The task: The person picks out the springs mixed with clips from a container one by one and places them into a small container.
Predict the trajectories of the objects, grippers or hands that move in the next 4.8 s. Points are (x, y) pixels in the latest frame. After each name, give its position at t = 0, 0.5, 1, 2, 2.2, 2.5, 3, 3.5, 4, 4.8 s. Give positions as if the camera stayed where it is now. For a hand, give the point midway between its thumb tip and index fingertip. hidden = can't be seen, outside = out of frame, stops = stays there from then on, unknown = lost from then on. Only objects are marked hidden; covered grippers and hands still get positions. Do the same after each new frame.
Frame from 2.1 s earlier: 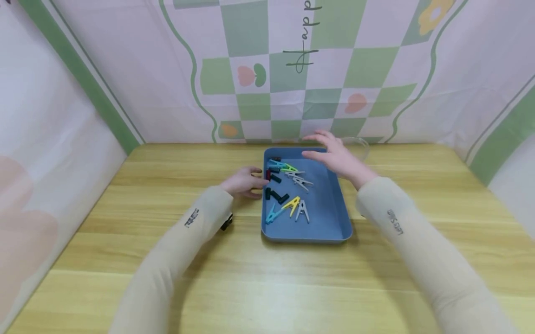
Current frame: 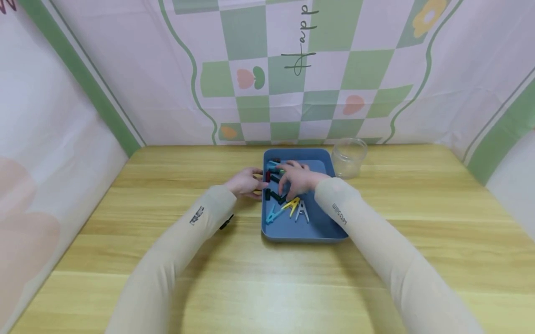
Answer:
small black cylindrical spring: (283, 199) (283, 199) (284, 195) (286, 185) (289, 179) (295, 173) (302, 158) (320, 142) (338, 134) (349, 137)

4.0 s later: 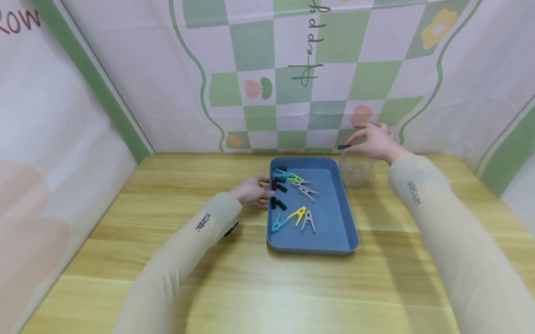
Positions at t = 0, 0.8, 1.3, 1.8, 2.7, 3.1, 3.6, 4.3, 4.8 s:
small black cylindrical spring: (344, 147) (353, 150) (351, 153) (345, 182) stops
right hand: (357, 148) (370, 151) (369, 154) (368, 152) (359, 144) (339, 141) (317, 149) (297, 170) (294, 183)

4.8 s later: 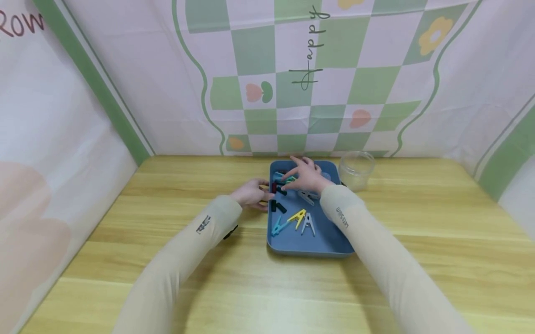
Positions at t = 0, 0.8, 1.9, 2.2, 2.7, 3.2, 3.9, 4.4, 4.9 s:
small black cylindrical spring: (282, 191) (282, 190) (281, 189) (280, 188) (280, 188) (281, 184) (283, 175) (288, 169) (295, 163)
right hand: (294, 185) (293, 192) (295, 194) (295, 193) (295, 190) (296, 186) (298, 177) (303, 170) (310, 165)

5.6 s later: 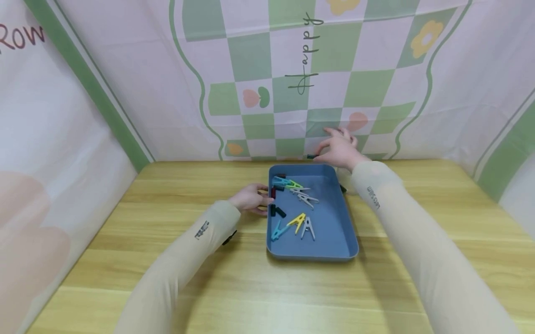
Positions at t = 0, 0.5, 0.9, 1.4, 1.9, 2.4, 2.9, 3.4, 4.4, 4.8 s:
small black cylindrical spring: (312, 157) (328, 154) (341, 155) (351, 158) (352, 161) (352, 162) (354, 171) (342, 180) stops
right hand: (327, 158) (342, 157) (355, 158) (366, 160) (367, 164) (367, 165) (366, 164) (366, 160) (344, 156) (331, 158)

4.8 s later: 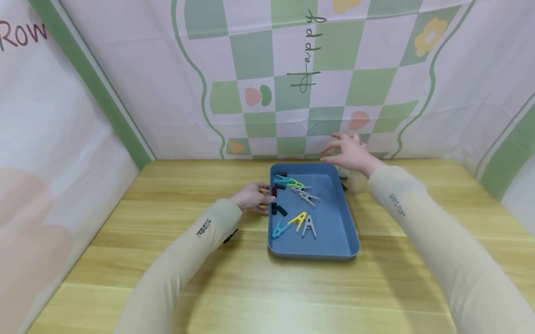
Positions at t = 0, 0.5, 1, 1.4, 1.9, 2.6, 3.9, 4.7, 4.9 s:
small black cylindrical spring: (283, 211) (283, 211) (283, 211) (283, 211) (281, 211) (281, 210) (285, 208) (290, 189) (292, 184)
right hand: (333, 157) (312, 173) (297, 202) (296, 210) (296, 215) (296, 217) (300, 206) (306, 189) (308, 184)

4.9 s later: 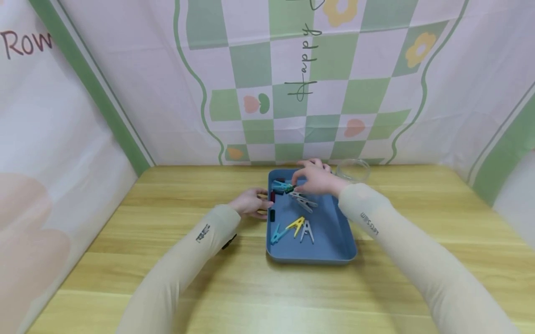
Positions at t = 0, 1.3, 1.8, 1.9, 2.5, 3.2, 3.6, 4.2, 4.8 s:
small black cylindrical spring: (289, 189) (322, 168) (334, 163) (338, 162) (349, 163) (353, 173) (341, 186) stops
right hand: (305, 189) (338, 167) (351, 163) (353, 163) (365, 163) (366, 167) (363, 165) (352, 163) (333, 166)

